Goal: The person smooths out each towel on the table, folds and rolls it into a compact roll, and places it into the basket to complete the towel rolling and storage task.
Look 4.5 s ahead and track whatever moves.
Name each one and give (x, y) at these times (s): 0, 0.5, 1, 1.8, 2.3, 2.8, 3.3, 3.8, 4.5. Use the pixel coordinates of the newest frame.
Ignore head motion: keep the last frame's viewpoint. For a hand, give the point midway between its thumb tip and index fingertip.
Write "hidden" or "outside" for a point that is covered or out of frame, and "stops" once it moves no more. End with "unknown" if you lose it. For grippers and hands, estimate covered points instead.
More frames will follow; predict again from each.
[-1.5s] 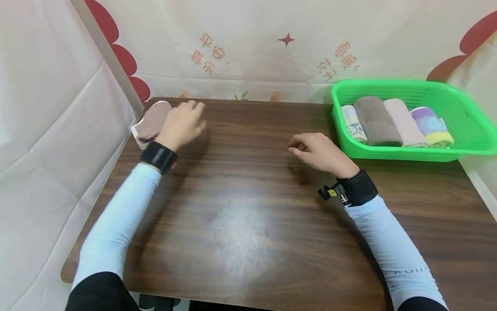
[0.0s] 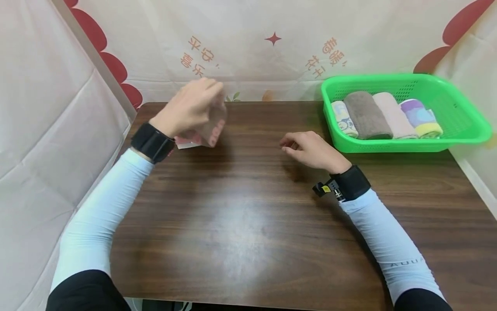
pink and brown bear towel: (208, 128) (269, 159) (265, 159) (264, 140) (254, 135) (255, 168) (255, 168) (255, 168) (253, 165)
left hand: (219, 106) (274, 122) (262, 133) (235, 109) (209, 119) (213, 177) (216, 171) (213, 137) (201, 134)
right hand: (289, 146) (292, 136) (293, 133) (306, 139) (331, 147) (315, 174) (311, 162) (307, 144) (304, 146)

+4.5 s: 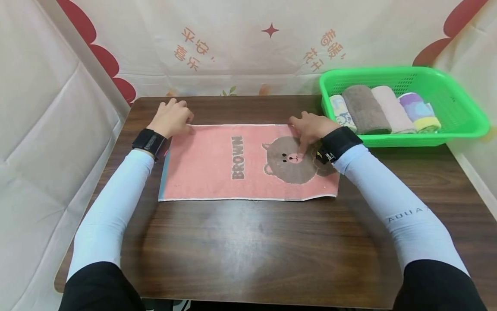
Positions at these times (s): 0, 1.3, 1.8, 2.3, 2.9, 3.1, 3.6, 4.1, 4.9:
pink and brown bear towel: (250, 162) (245, 149) (247, 163) (247, 166) (247, 167) (247, 169) (264, 170) (314, 170) (269, 168)
left hand: (196, 129) (174, 118) (165, 161) (172, 185) (191, 169) (192, 172) (203, 171) (232, 170) (233, 170)
right hand: (302, 142) (323, 107) (337, 155) (333, 184) (322, 157) (323, 158) (356, 156) (412, 154) (284, 125)

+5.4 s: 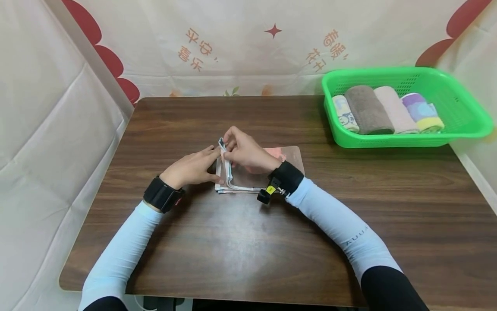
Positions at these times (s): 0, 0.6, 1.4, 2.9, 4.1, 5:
pink and brown bear towel: (255, 175) (258, 171) (256, 160) (266, 127) stops
left hand: (232, 164) (236, 166) (236, 145) (262, 150) (267, 150) (268, 144)
right hand: (232, 149) (269, 158) (282, 170) (285, 154) stops

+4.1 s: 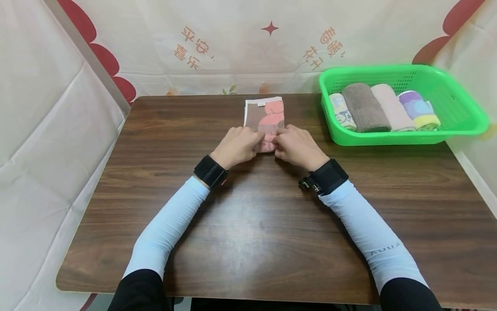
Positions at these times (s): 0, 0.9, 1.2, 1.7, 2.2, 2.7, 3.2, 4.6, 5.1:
pink and brown bear towel: (265, 124) (264, 127) (265, 128) (263, 130) (263, 134) (263, 136) (265, 141) (267, 147) (269, 149)

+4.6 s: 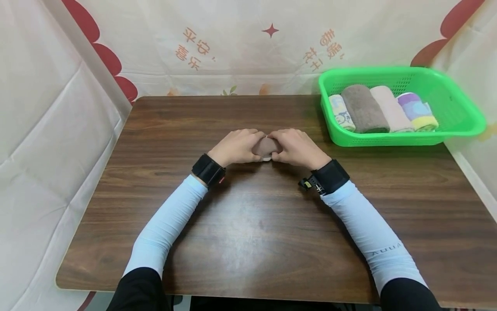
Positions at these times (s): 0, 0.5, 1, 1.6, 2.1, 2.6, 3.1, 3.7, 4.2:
pink and brown bear towel: (266, 147) (269, 149) (272, 150) (279, 146) (276, 145) (272, 146) (332, 119) (455, 89) hidden
left hand: (272, 148) (270, 152) (268, 139) (280, 127) (281, 126) (279, 124) (279, 116) stops
right hand: (278, 147) (276, 149) (279, 139) (279, 132) (282, 141) (276, 144) (343, 124) (470, 93) unknown

